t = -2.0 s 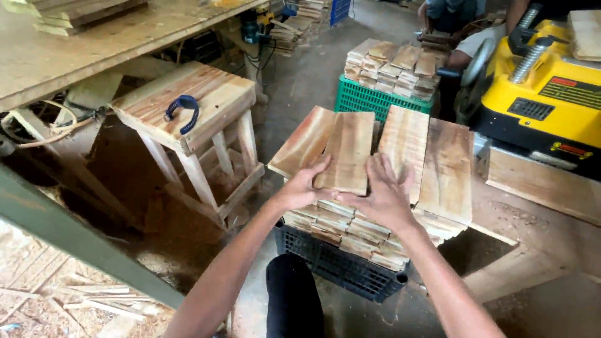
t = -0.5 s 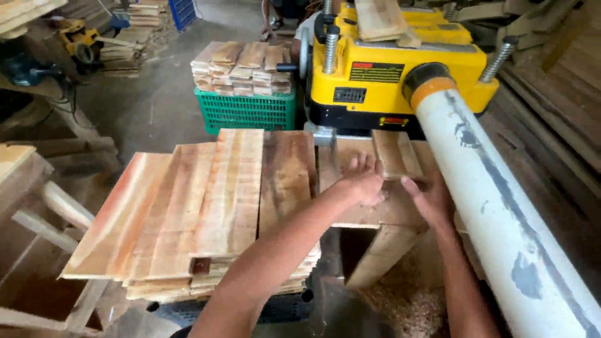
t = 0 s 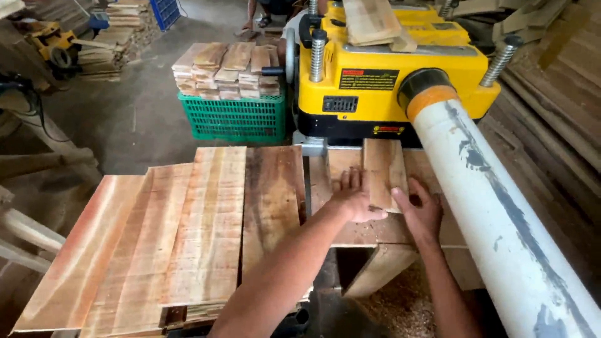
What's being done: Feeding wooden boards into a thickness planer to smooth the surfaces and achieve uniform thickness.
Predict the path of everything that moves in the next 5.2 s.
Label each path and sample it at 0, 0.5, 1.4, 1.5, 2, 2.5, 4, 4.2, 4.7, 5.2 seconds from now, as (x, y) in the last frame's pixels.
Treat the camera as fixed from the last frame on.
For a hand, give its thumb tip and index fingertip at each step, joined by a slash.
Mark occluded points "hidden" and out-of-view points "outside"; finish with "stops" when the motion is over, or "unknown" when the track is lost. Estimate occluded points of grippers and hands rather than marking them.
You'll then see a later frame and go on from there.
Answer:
tan board with pale cream edge: (384, 175) (388, 181) (268, 212) (207, 223) (111, 248) (143, 227) stops
reddish-brown board with dark streak: hidden hidden hidden hidden hidden hidden (393, 150) (393, 150) (393, 163) (393, 176)
left hand: (387, 218)/(364, 172) (369, 225)/(365, 188) (261, 282)/(255, 225) (214, 290)/(204, 235) (102, 318)/(94, 260) (132, 284)/(132, 245) (372, 189)/(361, 172) (386, 180)/(364, 157) (400, 206)/(377, 160) (359, 206)/(382, 178)
right hand: (390, 187)/(410, 179) (364, 223)/(396, 183) (267, 293)/(270, 231) (199, 309)/(198, 244) outside/(102, 296) outside/(129, 304) (387, 179)/(425, 153) (386, 181)/(424, 151) (384, 196)/(410, 155) (372, 211)/(396, 178)

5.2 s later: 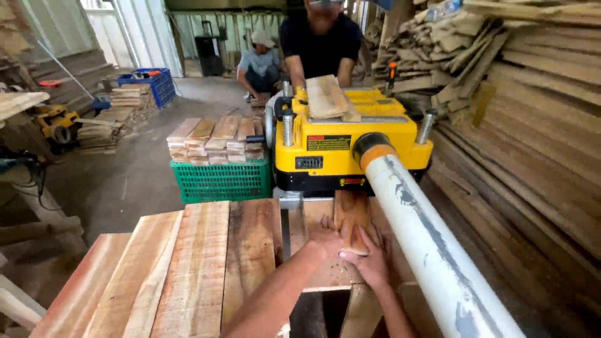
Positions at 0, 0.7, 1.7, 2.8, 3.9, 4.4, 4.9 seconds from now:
reddish-brown board with dark streak: (353, 220) (342, 257) (80, 288) (73, 299) stops
left hand: (329, 250)/(346, 223) (338, 313)/(343, 278) outside/(61, 308) (103, 317)/(115, 286) (353, 241)/(324, 217) (361, 234)/(333, 194) (359, 255)/(348, 207)
right hand: (341, 254)/(359, 223) (343, 314)/(350, 277) outside/(56, 330) outside/(105, 318) (350, 235)/(384, 215) (355, 230)/(368, 199) (350, 244)/(359, 208)

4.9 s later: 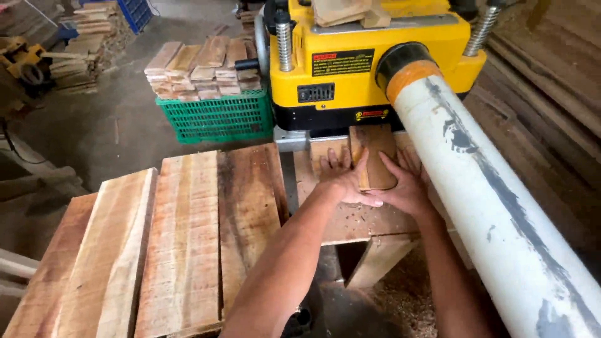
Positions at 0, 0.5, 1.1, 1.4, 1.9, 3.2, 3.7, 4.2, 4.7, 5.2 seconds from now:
brown board with yellowish bevelled edge: (374, 157) (369, 169) (359, 221) (296, 228) (80, 273) (96, 259) (107, 254) stops
left hand: (379, 210)/(365, 151) (349, 210)/(358, 169) (349, 272)/(358, 222) (297, 278)/(300, 220) outside/(59, 280) outside/(62, 266) (122, 293)/(113, 237) (361, 215)/(351, 176) (365, 187)/(335, 156) (373, 191)/(342, 148)
right hand: (367, 195)/(378, 151) (353, 223)/(373, 178) (347, 285)/(366, 234) (288, 311)/(309, 246) outside/(69, 316) outside/(83, 327) (283, 286)/(287, 254) (371, 206)/(394, 185) (362, 173)/(400, 126) (359, 179)/(382, 134)

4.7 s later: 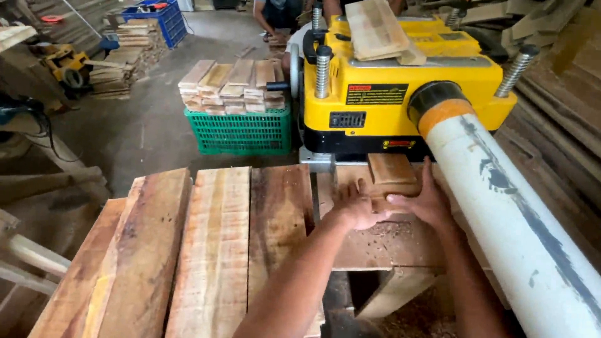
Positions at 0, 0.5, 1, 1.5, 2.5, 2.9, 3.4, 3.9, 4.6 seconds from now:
orange-brown wooden board: (392, 170) (391, 178) (391, 193) (383, 201) (298, 253) (277, 248) (279, 240) stops
left hand: (391, 215)/(360, 181) (399, 220)/(368, 174) (392, 251)/(383, 185) (360, 257)/(377, 202) outside/(290, 275) outside/(278, 276) outside/(336, 277) (402, 235)/(386, 197) (397, 238)/(382, 192)
right hand: (387, 200)/(427, 157) (383, 206)/(408, 163) (374, 231)/(392, 194) (367, 249)/(388, 213) outside/(316, 299) outside/(275, 291) (367, 286)/(375, 249) (404, 218)/(439, 193) (387, 228)/(403, 190)

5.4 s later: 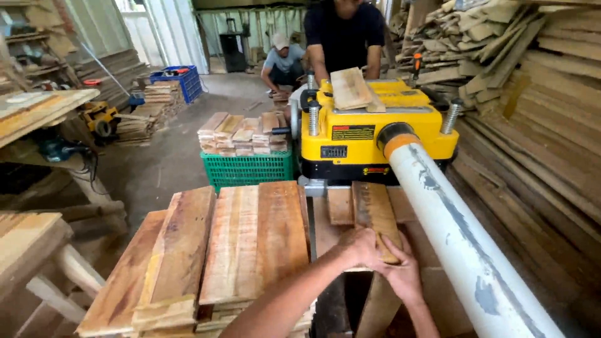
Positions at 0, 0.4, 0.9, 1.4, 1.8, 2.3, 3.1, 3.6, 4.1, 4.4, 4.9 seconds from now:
brown board with yellowish bevelled edge: (177, 247) (177, 247) (177, 247) (175, 245) (185, 235) (182, 237) stops
yellowish board with black edge: (377, 220) (357, 219) (238, 245) (223, 246) (227, 241) stops
left hand: (383, 250)/(373, 257) (352, 227)/(348, 242) (230, 262)/(228, 270) (192, 245)/(179, 238) (202, 236)/(176, 231) (211, 239)/(192, 228) (348, 263)/(340, 238) (359, 214)/(341, 200) (359, 197)/(341, 185) (368, 203)/(346, 187) (374, 193)/(351, 183)
right hand: (367, 264)/(381, 236) (352, 270)/(365, 240) (227, 314)/(234, 273) (214, 315)/(226, 269) (213, 308)/(218, 275) (225, 307)/(223, 285) (372, 270)/(375, 264) (368, 204)/(392, 193) (357, 194)/(391, 170) (356, 193)/(391, 169) (362, 192)/(389, 168)

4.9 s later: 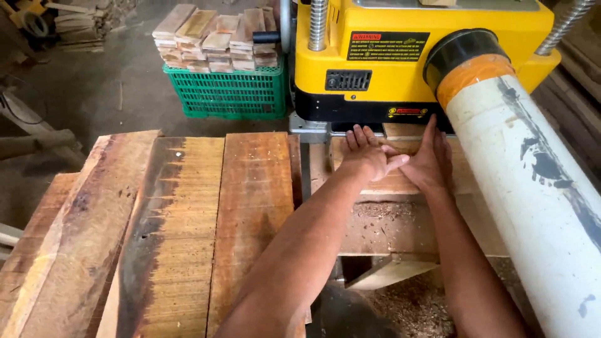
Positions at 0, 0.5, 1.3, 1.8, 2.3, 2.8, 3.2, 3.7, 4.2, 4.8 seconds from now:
plain golden-tan wooden board: (404, 132) (397, 140) (397, 160) (396, 175) (398, 204) (386, 268) (177, 305) outside (35, 265) (56, 253)
left hand: (403, 155)/(367, 133) (397, 173)/(375, 131) (397, 215)/(388, 149) (380, 205)/(384, 172) (383, 250)/(382, 215) (416, 337)/outside outside/(173, 291) (10, 292)/(22, 261) (75, 257)/(84, 235) (133, 248)/(136, 234)
right hand: (386, 154)/(434, 115) (384, 152)/(420, 123) (378, 180)/(406, 153) (375, 203)/(403, 173) (377, 245)/(404, 210) (417, 289)/(423, 260) outside/(236, 309) outside outside/(43, 309) outside/(103, 297)

